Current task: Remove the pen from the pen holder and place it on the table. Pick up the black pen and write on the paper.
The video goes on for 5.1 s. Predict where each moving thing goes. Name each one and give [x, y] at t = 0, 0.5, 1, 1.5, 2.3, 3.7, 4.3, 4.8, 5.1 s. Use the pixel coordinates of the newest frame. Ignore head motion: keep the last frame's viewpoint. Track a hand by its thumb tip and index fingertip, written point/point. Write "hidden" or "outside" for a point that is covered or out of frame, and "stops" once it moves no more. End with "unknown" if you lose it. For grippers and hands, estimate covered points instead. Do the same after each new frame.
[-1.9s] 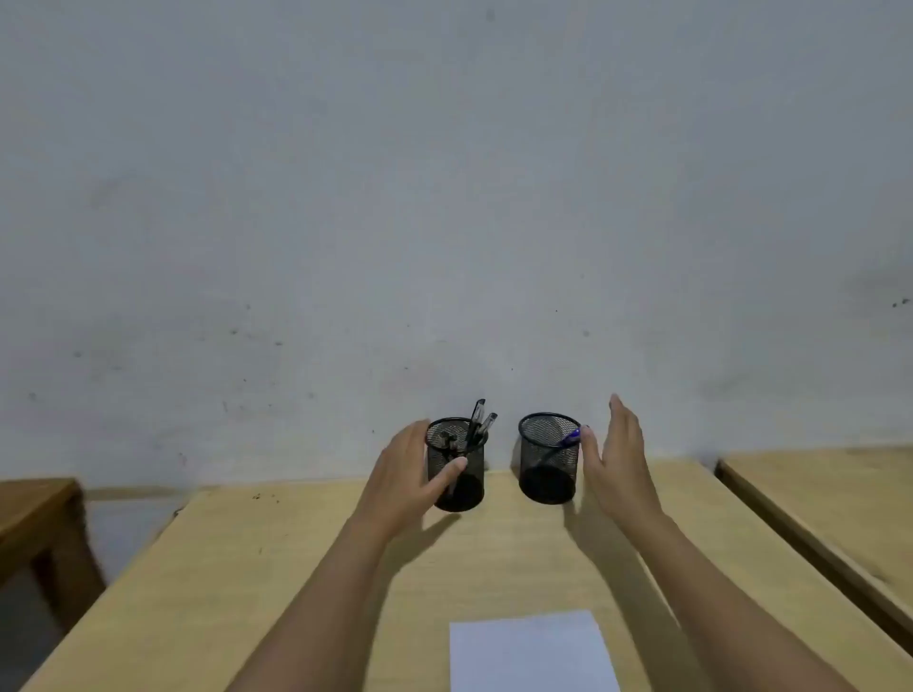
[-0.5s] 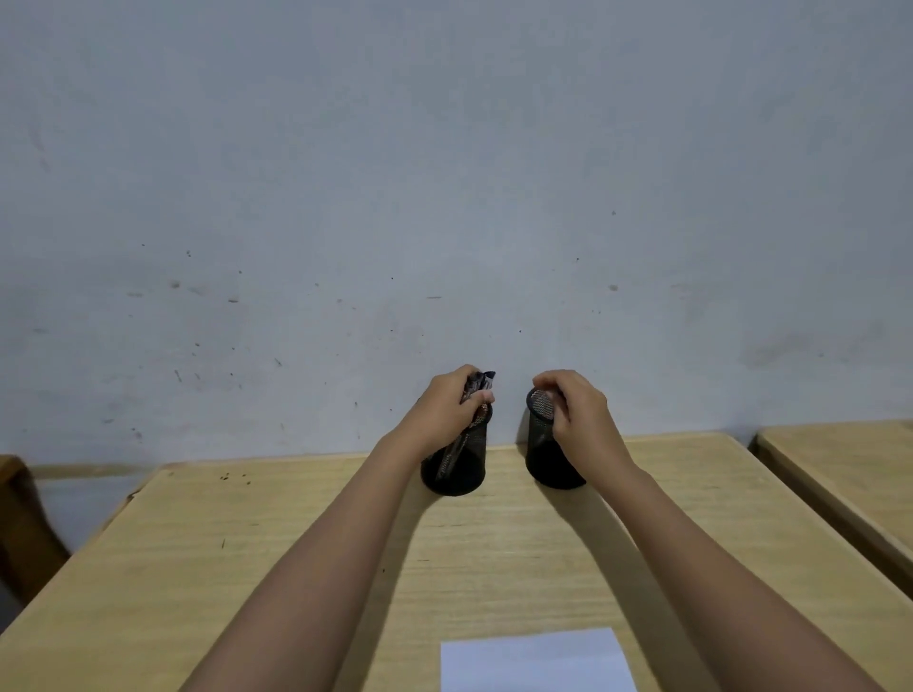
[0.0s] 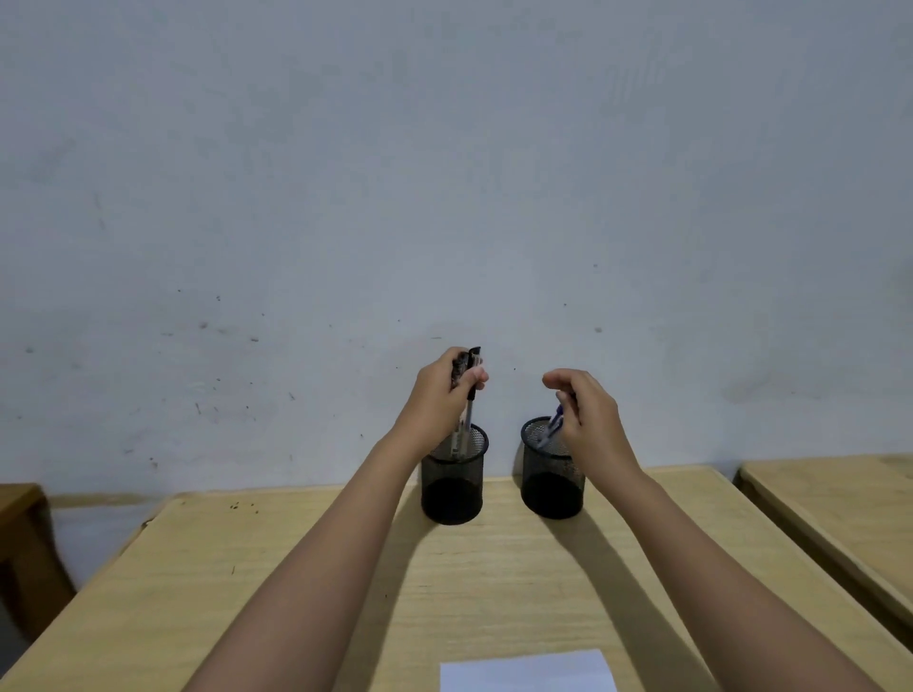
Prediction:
black gel pen: [464, 399] [440, 488] [408, 559] [406, 542] [393, 529] [498, 526] [558, 544] [535, 583] [527, 596]
black gel pen: [459, 404] [434, 510] [411, 582] [418, 573] [407, 589] stops
black gel pen: [468, 399] [443, 496] [407, 572] [408, 563] [401, 567] stops
black gel pen: [465, 399] [441, 487] [409, 553] [406, 535] stops
pair of blue pens: [553, 425] [564, 504] [573, 543] [579, 537] [585, 530] stops
clear and black pen cap: hidden hidden hidden hidden hidden hidden [344, 629] [349, 650] [349, 650]
left hand: [477, 365]/[481, 364] [469, 448]/[477, 438] [469, 562]/[471, 548] [490, 582]/[464, 517] [361, 617]/[311, 556] [344, 587]/[357, 582] [343, 625]/[348, 609] outside/[457, 634] outside/[449, 635]
right hand: [565, 393]/[546, 382] [587, 452]/[563, 437] [540, 570]/[528, 549] [514, 563]/[526, 531] [421, 534]/[410, 530] [469, 527]/[473, 522] [519, 527]/[540, 548] [466, 588]/[496, 590] [461, 616]/[493, 614]

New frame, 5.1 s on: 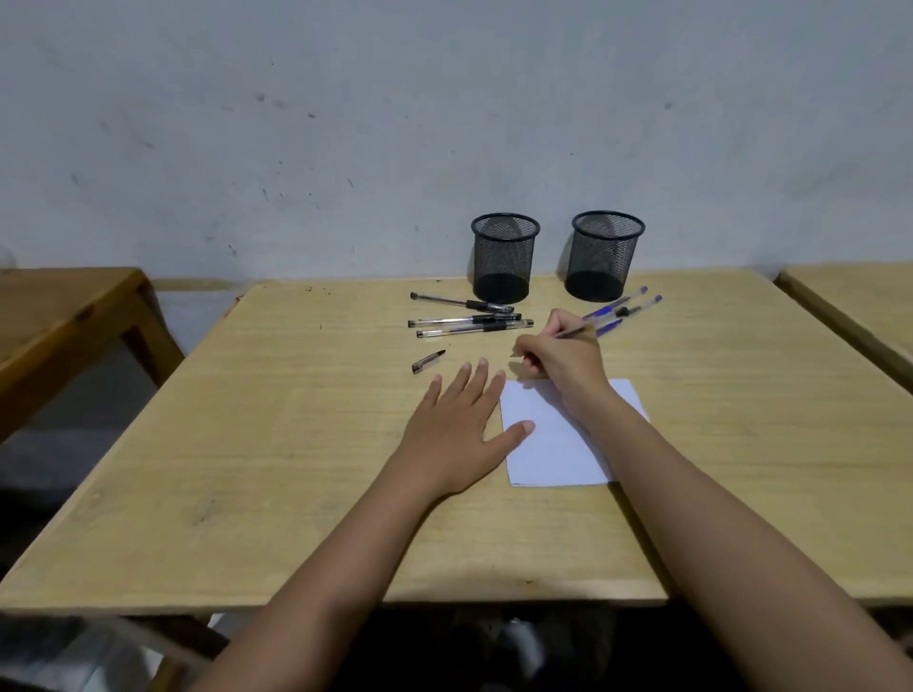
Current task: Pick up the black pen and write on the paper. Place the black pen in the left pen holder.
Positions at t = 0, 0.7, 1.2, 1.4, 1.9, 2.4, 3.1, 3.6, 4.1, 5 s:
black gel pen: [573, 331] [548, 329] [548, 330] [547, 327] [549, 325] [574, 329] [568, 314] [587, 310] [576, 296] [578, 181]
clear and black pen cap: [428, 361] [428, 361] [428, 361] [428, 361] [428, 361] [428, 361] [438, 345] [481, 334] hidden hidden
left hand: [525, 420]/[504, 365] [529, 420]/[499, 361] [529, 422]/[500, 362] [526, 421]/[498, 362] [526, 418]/[498, 360] [530, 411]/[496, 357] [454, 349]/[455, 336] [496, 345]/[490, 321] [509, 310]/[508, 296] [502, 197]/[481, 180]
right hand: [514, 350]/[544, 342] [499, 363]/[520, 350] [499, 363]/[522, 347] [497, 363]/[518, 347] [502, 357]/[524, 349] [511, 323]/[525, 320] [523, 314]/[525, 316] [536, 313]/[533, 314] [536, 298]/[537, 292] [542, 199]/[561, 179]

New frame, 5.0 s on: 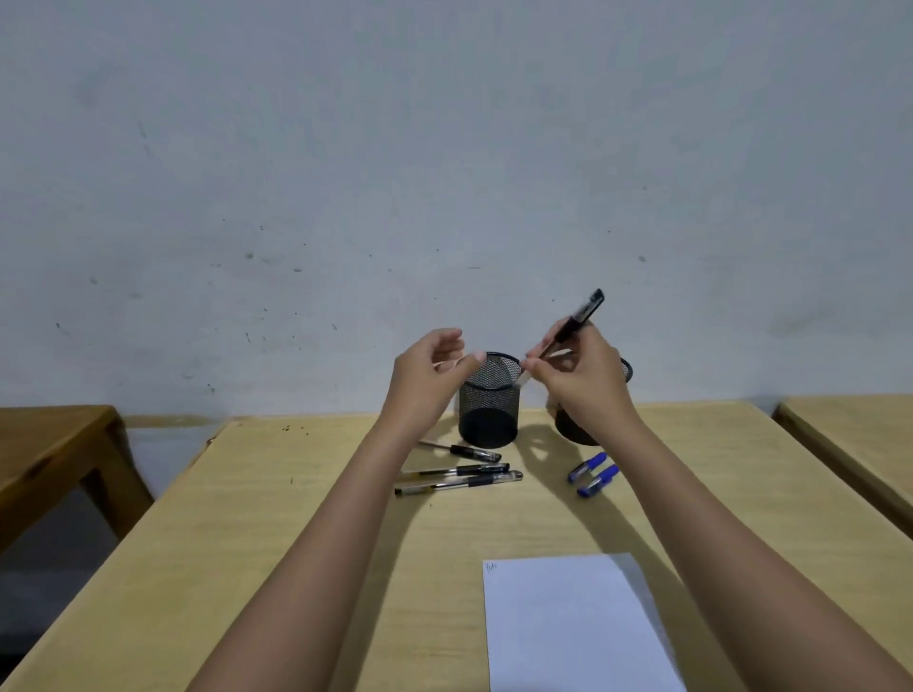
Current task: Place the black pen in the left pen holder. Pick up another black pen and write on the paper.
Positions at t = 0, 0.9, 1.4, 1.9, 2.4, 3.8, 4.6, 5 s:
black gel pen: [561, 337] [496, 397] stops
black gel pen: [459, 485] [459, 485] [459, 485] [426, 476] [468, 424] [573, 445] [567, 482] [572, 496]
clear and black pen cap: hidden hidden hidden hidden hidden [359, 490] [377, 496] [385, 499]
left hand: [483, 354]/[463, 332] [498, 399]/[474, 363] [407, 496]/[373, 472] [397, 513]/[369, 476] [431, 480]/[435, 464] [357, 502]/[360, 495] [441, 530]/[434, 501] [516, 609]/[495, 532]
right hand: [525, 356]/[542, 341] [495, 359]/[506, 340] [445, 464]/[432, 461] [426, 471]/[419, 474] [476, 409]/[466, 410] [530, 443]/[544, 446] [496, 496]/[523, 496] [512, 519]/[541, 517]

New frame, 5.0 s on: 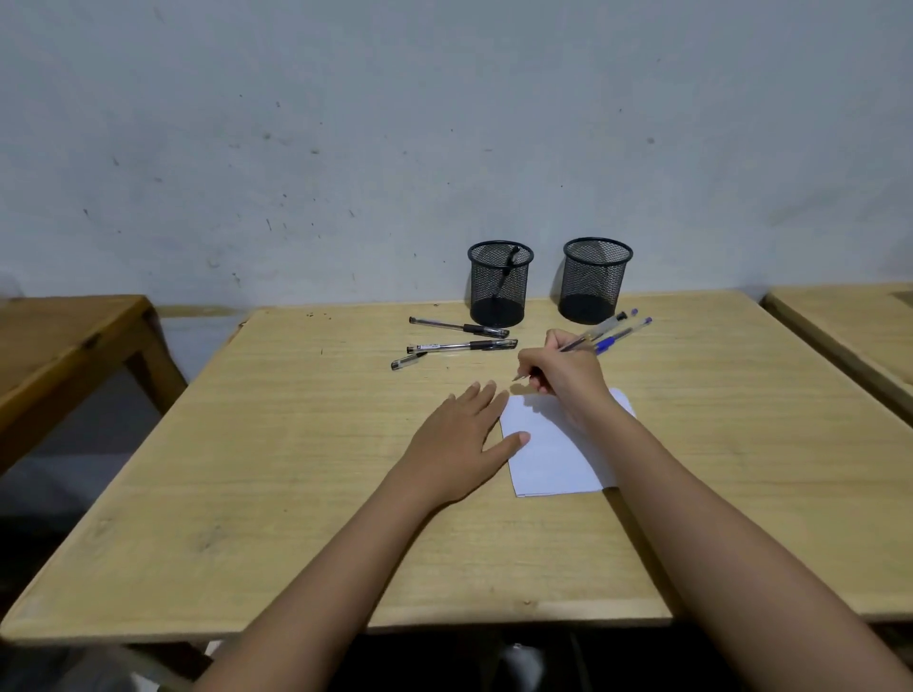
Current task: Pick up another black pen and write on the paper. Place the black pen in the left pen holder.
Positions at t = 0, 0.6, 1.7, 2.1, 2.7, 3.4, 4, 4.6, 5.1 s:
black gel pen: [573, 345] [554, 351] [557, 349] [558, 346] [559, 320] [532, 324] [553, 301] [520, 290] [586, 202]
clear and black pen cap: [408, 360] [408, 360] [408, 360] [408, 360] [408, 360] [454, 339] hidden hidden hidden
left hand: [524, 431]/[505, 381] [522, 433]/[501, 380] [521, 432]/[500, 382] [522, 431]/[501, 381] [415, 362]/[396, 345] [452, 355]/[452, 341] [490, 326]/[491, 309] [491, 249]/[489, 229] [508, 280]/[489, 251]
right hand: [521, 367]/[546, 359] [508, 379]/[521, 367] [514, 376]/[536, 367] [515, 374]/[538, 366] [518, 328]/[517, 319] [496, 329]/[494, 328] [520, 311]/[519, 303] [521, 333]/[520, 314] [562, 212]/[563, 214]

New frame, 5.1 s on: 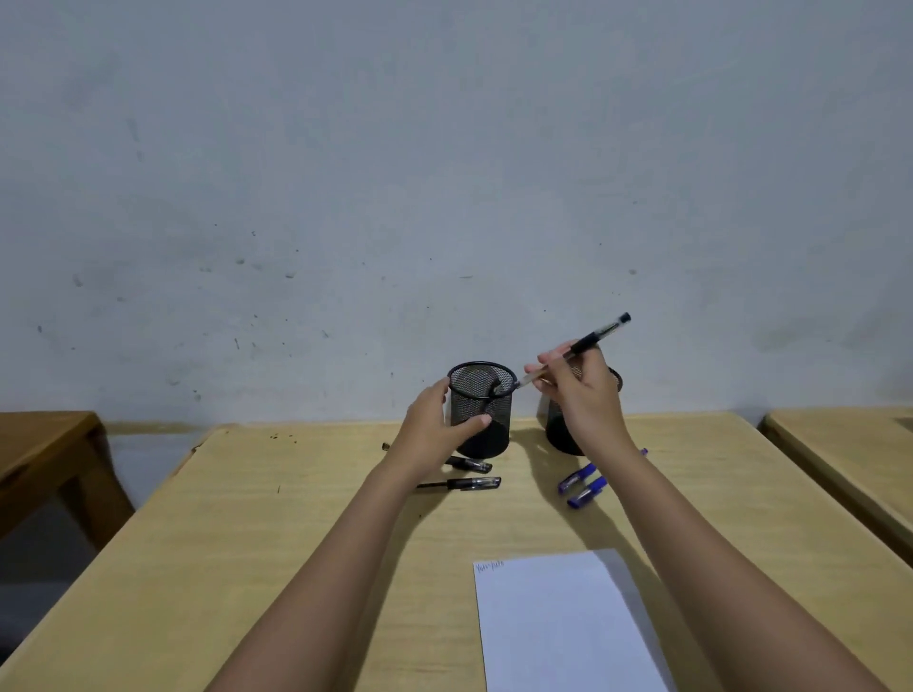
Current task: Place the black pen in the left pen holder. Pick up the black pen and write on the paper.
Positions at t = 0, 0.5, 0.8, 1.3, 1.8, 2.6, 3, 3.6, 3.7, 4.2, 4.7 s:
black gel pen: [571, 351] [503, 396] [500, 394] [493, 400] stops
black gel pen: [449, 484] [449, 484] [449, 484] [449, 484] [427, 478] [523, 456] [531, 467] [518, 470] [567, 451] [596, 460] [578, 467]
clear and black pen cap: hidden hidden hidden hidden hidden hidden hidden hidden [395, 462] [403, 507] [398, 492]
left hand: [490, 415]/[471, 379] [491, 404]/[473, 377] [491, 403]/[473, 376] [419, 481]/[394, 464] [397, 519]/[359, 472] [461, 477]/[467, 467] [464, 491]/[467, 474] [450, 500]/[456, 480] [391, 482]/[395, 464] [403, 503]/[404, 500] [396, 478]/[389, 468]
right hand: [547, 349]/[548, 353] [502, 378]/[506, 368] [497, 383]/[508, 361] [481, 463]/[474, 443] [438, 481]/[433, 478] [491, 469]/[492, 459] [485, 484]/[488, 471] [474, 490]/[475, 475] [520, 464]/[530, 455] [537, 469]/[553, 463] [519, 476]/[526, 468]

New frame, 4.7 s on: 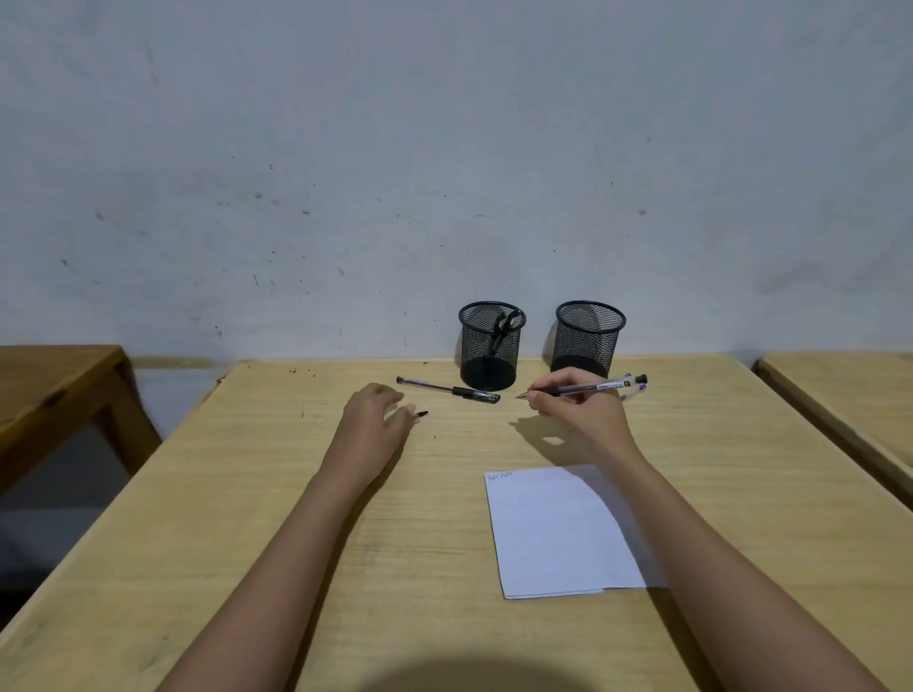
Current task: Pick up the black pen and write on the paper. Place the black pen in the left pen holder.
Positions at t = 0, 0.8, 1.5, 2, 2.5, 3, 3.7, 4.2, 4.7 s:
black gel pen: [582, 388] [573, 431] [574, 424] [581, 418] [581, 421] [580, 420] [572, 400] [530, 383] [526, 388]
clear and black pen cap: [414, 415] [410, 421] [410, 421] [410, 421] [410, 421] [410, 421] [410, 421] [419, 414] [466, 397]
folded white paper: [571, 531] [563, 507] stops
left hand: [412, 401]/[405, 395] [512, 483]/[498, 435] [511, 484]/[499, 436] [512, 483]/[498, 435] [512, 483]/[498, 436] [512, 484]/[498, 436] [488, 448]/[464, 403] [422, 417]/[420, 414] [472, 412]/[472, 397]
right hand: [527, 398]/[534, 390] [518, 433]/[537, 435] [524, 442]/[552, 440] [528, 441]/[553, 441] [529, 438]/[554, 438] [530, 440]/[551, 437] [531, 400]/[529, 388] [495, 389]/[492, 382] [498, 390]/[494, 387]

